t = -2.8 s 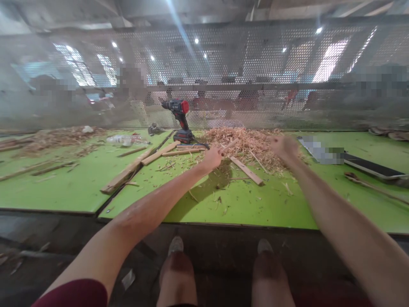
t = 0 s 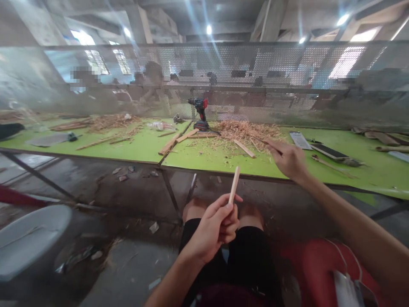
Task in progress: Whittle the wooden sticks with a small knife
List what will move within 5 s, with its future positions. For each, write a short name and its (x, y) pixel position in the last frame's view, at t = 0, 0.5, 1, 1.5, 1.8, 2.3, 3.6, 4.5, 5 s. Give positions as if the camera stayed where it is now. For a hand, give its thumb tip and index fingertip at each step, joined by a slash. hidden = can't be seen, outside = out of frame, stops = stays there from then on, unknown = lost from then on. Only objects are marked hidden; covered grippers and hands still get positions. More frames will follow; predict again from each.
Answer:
short pale wooden stick: (234, 187) (231, 182) (244, 198) (233, 195) (230, 197) (232, 208) (234, 208) (227, 207) (230, 213)
small knife with yellow handle: (268, 143) (236, 180) (268, 149) (237, 195) (236, 194) (272, 154) (251, 190) (248, 180) (233, 212)
left hand: (237, 203)/(240, 203) (237, 197)/(238, 198) (243, 212)/(247, 212) (238, 210)/(240, 207) (239, 211)/(235, 210) (238, 229)/(238, 224) (234, 224)/(241, 220) (227, 226)/(236, 224) (229, 226)/(234, 232)
right hand: (268, 147)/(260, 143) (250, 184)/(234, 178) (266, 151)/(260, 149) (251, 200)/(239, 190) (248, 195)/(235, 190) (272, 155)/(269, 149) (260, 197)/(247, 186) (258, 181)/(247, 172) (246, 217)/(234, 205)

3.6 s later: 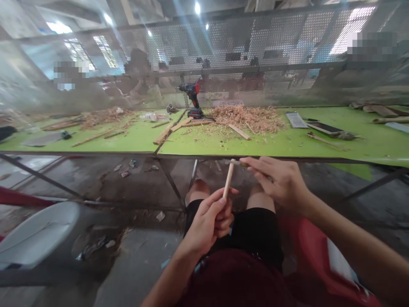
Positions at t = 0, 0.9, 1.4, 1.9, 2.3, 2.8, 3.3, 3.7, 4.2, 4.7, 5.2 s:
short pale wooden stick: (228, 182) (222, 182) (224, 186) (223, 184) (223, 187) (225, 186) (225, 185) (227, 197) (224, 192) (229, 195) (226, 195)
small knife with yellow handle: (244, 164) (241, 155) (228, 186) (231, 177) (263, 141) (233, 179) (234, 175) (272, 139) (233, 182) (246, 161) (236, 186)
left hand: (229, 195)/(236, 192) (222, 198)/(230, 195) (223, 197)/(229, 202) (224, 196)/(227, 200) (224, 203)/(230, 205) (225, 202)/(231, 204) (225, 199)/(230, 201) (227, 215)/(234, 216) (224, 209)/(230, 209) (228, 212)/(235, 213) (225, 210)/(232, 211)
right hand: (252, 169)/(240, 160) (251, 155)/(240, 148) (240, 188)/(229, 180) (240, 178)/(228, 173) (266, 144)/(260, 138) (239, 181)/(231, 175) (236, 177)/(232, 172) (273, 141)/(269, 141) (240, 187)/(237, 178) (251, 163)/(249, 159) (244, 190)/(239, 183)

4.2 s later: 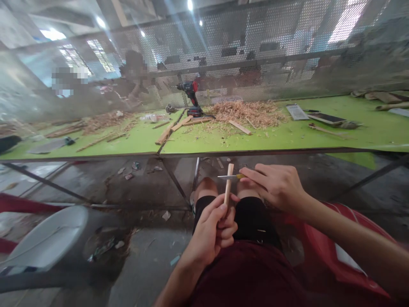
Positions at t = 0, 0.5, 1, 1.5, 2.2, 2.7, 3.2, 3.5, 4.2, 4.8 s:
short pale wooden stick: (228, 187) (234, 189) (231, 189) (232, 188) (234, 188) (235, 192) (233, 192) (235, 191) (236, 191) (236, 199)
small knife with yellow handle: (236, 177) (248, 156) (240, 179) (238, 176) (242, 173) (269, 152) (240, 179) (243, 177) (245, 174) (253, 183)
left hand: (230, 203)/(235, 203) (234, 206)/(240, 206) (230, 204)/(238, 205) (232, 202)/(238, 204) (235, 202)/(240, 204) (234, 210)/(242, 210) (235, 207)/(240, 209) (236, 208)/(241, 209) (238, 209)/(243, 209) (234, 213)/(241, 215)
right hand: (244, 180)/(240, 172) (254, 157)/(251, 153) (248, 183)/(242, 177) (244, 180)/(242, 173) (247, 176)/(243, 171) (274, 153)/(268, 151) (247, 182)/(246, 175) (250, 179)/(246, 172) (251, 171)/(249, 167) (258, 184)/(252, 180)

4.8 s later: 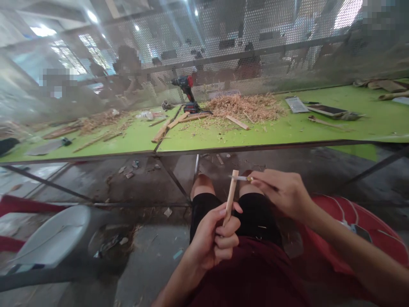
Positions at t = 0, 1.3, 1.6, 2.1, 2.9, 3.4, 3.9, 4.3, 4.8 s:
short pale wooden stick: (231, 195) (231, 194) (232, 191) (243, 205) (229, 191) (227, 189) (233, 198) (230, 195) (229, 192)
small knife with yellow handle: (249, 179) (235, 197) (237, 187) (259, 153) (235, 185) (236, 178) (270, 144) (236, 191) (235, 185)
left hand: (229, 209)/(236, 212) (231, 206)/(236, 212) (233, 204)/(236, 210) (238, 219)/(246, 228) (229, 202)/(234, 208) (227, 201)/(231, 206) (231, 213)/(240, 216) (231, 208)/(236, 212) (231, 203)/(234, 209)
right hand: (254, 180)/(248, 176) (242, 199)/(236, 192) (245, 189)/(240, 183) (262, 155)/(259, 153) (241, 187)/(237, 180) (239, 181)/(238, 174) (275, 144)/(269, 143) (243, 194)/(238, 187) (240, 186)/(240, 178)

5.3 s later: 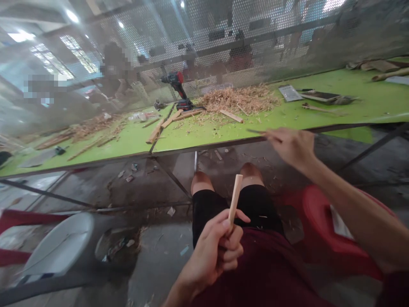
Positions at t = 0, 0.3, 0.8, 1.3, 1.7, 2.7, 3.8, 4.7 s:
short pale wooden stick: (235, 200) (228, 190) (225, 188) (225, 184) (228, 188) stops
small knife with yellow handle: (264, 134) (257, 153) (231, 182) (231, 175) (255, 151) (233, 177) (234, 182) (235, 172)
left hand: (231, 212)/(239, 216) (227, 205)/(236, 207) (227, 201)/(231, 205) (229, 198)/(233, 199) (231, 204)/(237, 202) (231, 199)/(235, 198) (233, 203)/(238, 201) (234, 199)/(236, 199)
right hand: (264, 138)/(263, 137) (261, 156)/(255, 155) (236, 184)/(234, 176) (236, 177)/(235, 171) (259, 153)/(254, 151) (238, 178)/(234, 171) (239, 185)/(237, 178) (238, 175)/(236, 169)

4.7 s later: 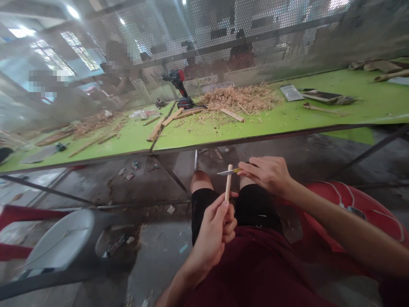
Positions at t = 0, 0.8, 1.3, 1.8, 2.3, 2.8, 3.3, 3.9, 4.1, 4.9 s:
short pale wooden stick: (228, 186) (231, 188) (230, 187) (233, 187) (227, 183) (225, 180) (221, 184) (217, 179) (219, 177) (229, 186)
small knife with yellow handle: (235, 171) (236, 186) (238, 173) (245, 175) (234, 180) (232, 171) (274, 128) (227, 179) (227, 176) (237, 173)
left hand: (234, 197)/(237, 197) (236, 204)/(240, 198) (234, 201)/(238, 197) (240, 203)/(243, 195) (234, 199)/(235, 187) (231, 194)/(233, 184) (227, 201)/(230, 188) (222, 193)/(225, 192) (222, 192)/(224, 182) (233, 201)/(234, 193)
right hand: (238, 173)/(236, 168) (244, 188)/(239, 180) (244, 173)/(240, 168) (250, 175)/(244, 173) (240, 182)/(237, 176) (238, 173)/(236, 166) (272, 126)/(272, 125) (231, 183)/(230, 176) (233, 177)/(233, 173) (241, 176)/(240, 171)

